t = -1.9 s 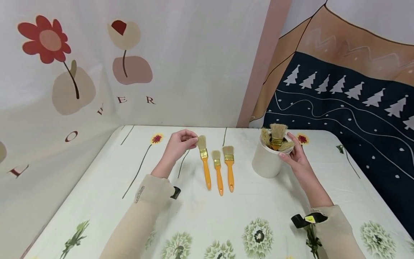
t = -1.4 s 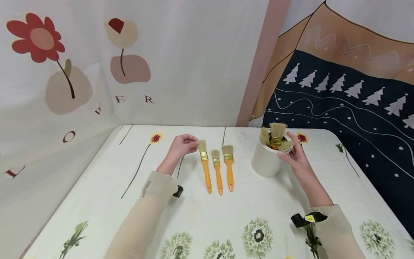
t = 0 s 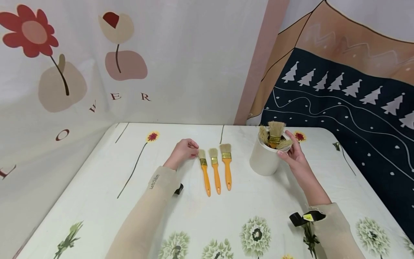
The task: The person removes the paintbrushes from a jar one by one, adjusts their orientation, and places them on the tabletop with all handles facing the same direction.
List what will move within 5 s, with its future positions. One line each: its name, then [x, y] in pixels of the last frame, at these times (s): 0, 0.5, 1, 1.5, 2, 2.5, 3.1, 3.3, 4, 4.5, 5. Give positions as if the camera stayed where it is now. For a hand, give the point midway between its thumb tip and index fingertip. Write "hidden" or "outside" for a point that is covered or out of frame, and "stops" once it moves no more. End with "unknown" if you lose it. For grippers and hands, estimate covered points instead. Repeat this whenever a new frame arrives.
left hand: [193, 150] [192, 144] [200, 138] [212, 132] [224, 129] [238, 129] [252, 129] [254, 129] [258, 136] [259, 128] [254, 114]

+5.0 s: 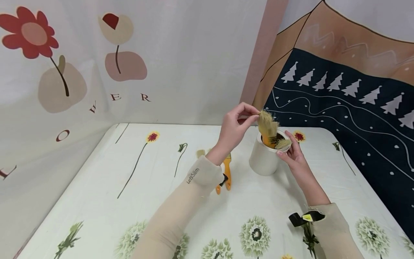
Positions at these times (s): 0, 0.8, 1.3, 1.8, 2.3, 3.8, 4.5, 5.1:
wide orange-handled paintbrush: [265, 132] [242, 124] [220, 134] [200, 148] [189, 165] stops
left hand: [253, 114] [228, 104] [204, 113] [186, 128] [178, 141] [178, 139] [197, 131] [218, 129]

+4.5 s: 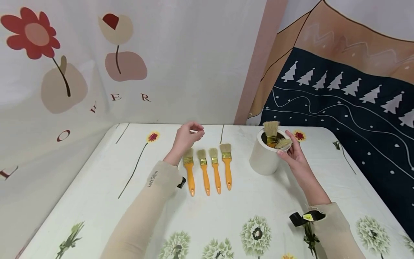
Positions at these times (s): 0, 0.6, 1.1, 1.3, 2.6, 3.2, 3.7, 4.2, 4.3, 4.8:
orange-handled paintbrush: [283, 144] [283, 144] [283, 144] [283, 144] [283, 144] [285, 144] [285, 144] [281, 141] [280, 141] [274, 134]
left hand: [197, 131] [218, 129] [236, 127] [245, 128] [278, 141] [278, 144] [277, 143] [275, 137] [274, 135] [266, 122]

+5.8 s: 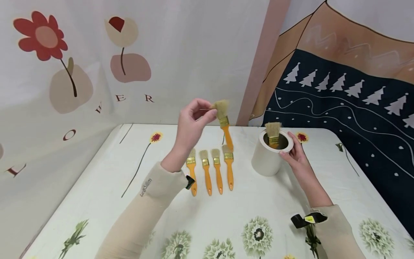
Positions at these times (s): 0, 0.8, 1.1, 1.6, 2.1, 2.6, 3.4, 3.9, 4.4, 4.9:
orange-handled paintbrush: [225, 126] [180, 149] [176, 157] [177, 166] [177, 171] stops
left hand: [209, 110] [163, 131] [161, 138] [165, 148] [166, 155] [165, 145] [189, 127] [218, 119] [250, 122] [264, 128]

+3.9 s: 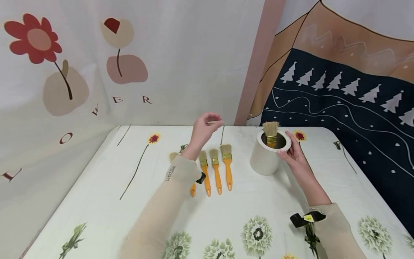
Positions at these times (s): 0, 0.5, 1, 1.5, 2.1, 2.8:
wide orange-handled paintbrush: [272, 140] [272, 140] [273, 141] [275, 141] [276, 142] [259, 119]
left hand: [216, 119] [248, 121] [262, 127] [266, 127] [269, 127] [243, 100]

